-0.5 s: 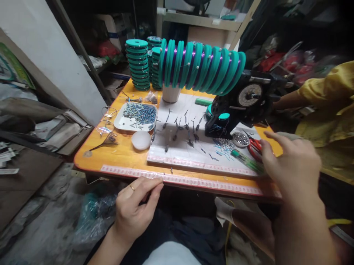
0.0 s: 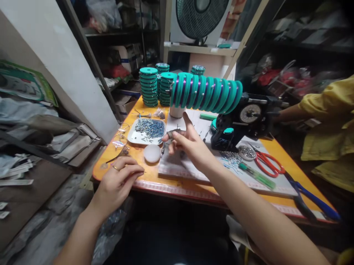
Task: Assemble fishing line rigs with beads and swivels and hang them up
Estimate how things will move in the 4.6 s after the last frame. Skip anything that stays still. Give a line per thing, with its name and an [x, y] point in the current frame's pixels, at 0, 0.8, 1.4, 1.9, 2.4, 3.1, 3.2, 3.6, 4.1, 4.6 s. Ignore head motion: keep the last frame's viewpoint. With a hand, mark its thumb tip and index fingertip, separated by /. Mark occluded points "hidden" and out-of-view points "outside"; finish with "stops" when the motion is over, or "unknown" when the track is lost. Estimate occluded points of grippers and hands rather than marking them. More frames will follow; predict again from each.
fishing line rig with blue sleeve: [163, 147] [193, 173] [183, 169] [183, 169] [183, 169] [232, 235] [234, 231] [228, 213] [227, 201] [231, 211]
left hand: [138, 171]/[144, 171] [194, 207]/[207, 217] [191, 252]/[206, 242] [179, 225]/[191, 230] [181, 222]/[193, 226] [204, 228]/[211, 213] [204, 226]/[210, 212] [200, 214]/[206, 215] [201, 208]/[205, 202] [210, 208]/[210, 213]
right hand: [171, 133]/[169, 116] [193, 153]/[182, 153] [185, 246]/[183, 264] [197, 221]/[191, 196] [195, 202]/[199, 177] [216, 225]/[212, 221] [218, 225]/[213, 221] [242, 183]/[244, 171] [237, 187]/[236, 183] [228, 214]/[229, 212]

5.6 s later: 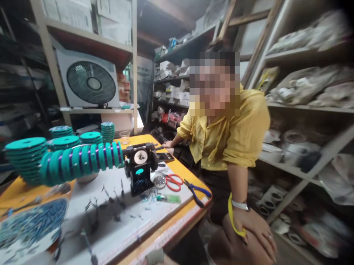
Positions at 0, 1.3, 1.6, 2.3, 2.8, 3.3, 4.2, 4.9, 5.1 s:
green lighter: [169, 198] [185, 217] outside outside outside stops

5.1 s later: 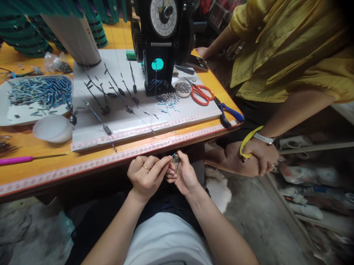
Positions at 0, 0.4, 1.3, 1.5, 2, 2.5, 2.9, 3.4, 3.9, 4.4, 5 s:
green lighter: [176, 161] [194, 158] [195, 113] stops
fishing line rig with blue sleeve: [173, 156] [161, 163] [99, 181] [95, 185] [102, 185] [116, 174] [121, 175] [121, 179] [110, 185] [124, 180] [129, 180]
left hand: [167, 160]/[169, 157] [153, 166]/[154, 166] [101, 181]/[115, 176] [100, 183]/[111, 177] [96, 182]/[108, 184] [119, 180]/[116, 173] [118, 176]/[116, 180] [115, 179]/[118, 184] [122, 184]/[122, 177] [117, 183]/[115, 188] [124, 184]/[122, 185]
right hand: [179, 145]/[175, 169] [199, 155]/[184, 154] [104, 189]/[80, 185] [104, 187]/[81, 188] [107, 188]/[95, 177] [127, 174]/[111, 174] [133, 173]/[119, 171] [121, 179]/[118, 178] [110, 189]/[97, 197] [127, 180]/[124, 178] [129, 180]/[129, 178]

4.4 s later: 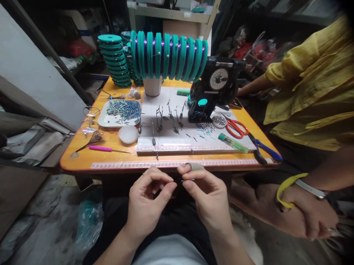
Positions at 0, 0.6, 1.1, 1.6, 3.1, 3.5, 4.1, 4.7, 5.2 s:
fishing line rig with blue sleeve: [180, 181] [185, 182] [185, 183] [184, 184] [178, 185] [179, 187] [188, 186] [181, 179] [179, 179]
left hand: [173, 182]/[173, 185] [177, 185]/[180, 184] [177, 186]/[181, 185] [177, 186]/[180, 185] [171, 187]/[174, 187] [176, 189]/[181, 186] [178, 187]/[184, 189] [173, 180]/[177, 181] [171, 181]/[175, 182]
right hand: [182, 182]/[184, 179] [187, 181]/[186, 180] [187, 182]/[187, 181] [186, 182]/[186, 181] [181, 184]/[183, 181] [179, 189]/[180, 186] [203, 165]/[200, 156] [223, 118]/[221, 119] [224, 129]/[223, 133]

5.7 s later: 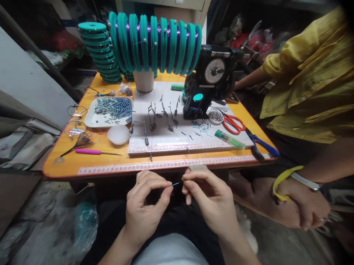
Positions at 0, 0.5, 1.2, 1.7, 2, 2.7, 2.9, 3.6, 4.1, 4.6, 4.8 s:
fishing line rig with blue sleeve: [176, 184] [176, 186] [178, 191] [174, 180] [165, 149] [167, 148] stops
small metal swivel: [182, 182] [180, 184] [182, 191] [185, 174] hidden hidden hidden hidden hidden hidden hidden
left hand: [168, 187]/[170, 189] [169, 187]/[171, 190] [172, 191]/[174, 191] [166, 181]/[168, 183] [156, 151]/[158, 151] [158, 149]/[161, 148] [157, 149]/[161, 148] [157, 150]/[162, 147] [157, 149]/[162, 147] [158, 148]/[162, 148] [159, 147]/[161, 149]
right hand: [186, 181]/[184, 180] [182, 187]/[183, 182] [180, 193]/[182, 182] [188, 172]/[185, 174] [195, 146]/[192, 146] [182, 157]/[178, 145] [195, 158]/[192, 146] [199, 159]/[199, 146] [198, 161]/[200, 146] [197, 161]/[200, 146] [198, 163]/[203, 143]

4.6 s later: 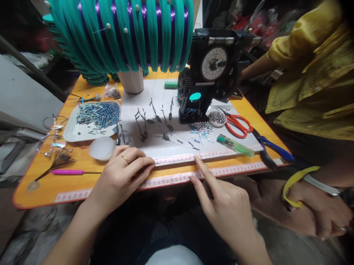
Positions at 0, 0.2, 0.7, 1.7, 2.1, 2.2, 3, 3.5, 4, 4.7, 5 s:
fishing line rig with blue sleeve: [160, 163] [160, 163] [147, 198] [142, 204] [138, 198] [137, 200] [128, 205] [137, 206] [145, 199] [154, 212] [158, 213]
left hand: [149, 164]/[153, 163] [150, 163]/[152, 165] [138, 195]/[142, 195] [138, 204]/[133, 200] [136, 206]/[128, 202] [134, 208]/[125, 204] [130, 212]/[120, 208] [136, 210]/[139, 208] [139, 207]/[142, 209] [141, 226]/[139, 236] [147, 215]/[148, 224]
right hand: [196, 177]/[199, 157] [197, 181]/[203, 155] [159, 200]/[151, 197] [148, 207]/[145, 211] [148, 200]/[138, 197] [150, 199]/[135, 192] [139, 208]/[128, 209] [148, 205]/[135, 208] [208, 187]/[209, 176] [207, 183]/[200, 182] [214, 201]/[202, 212]

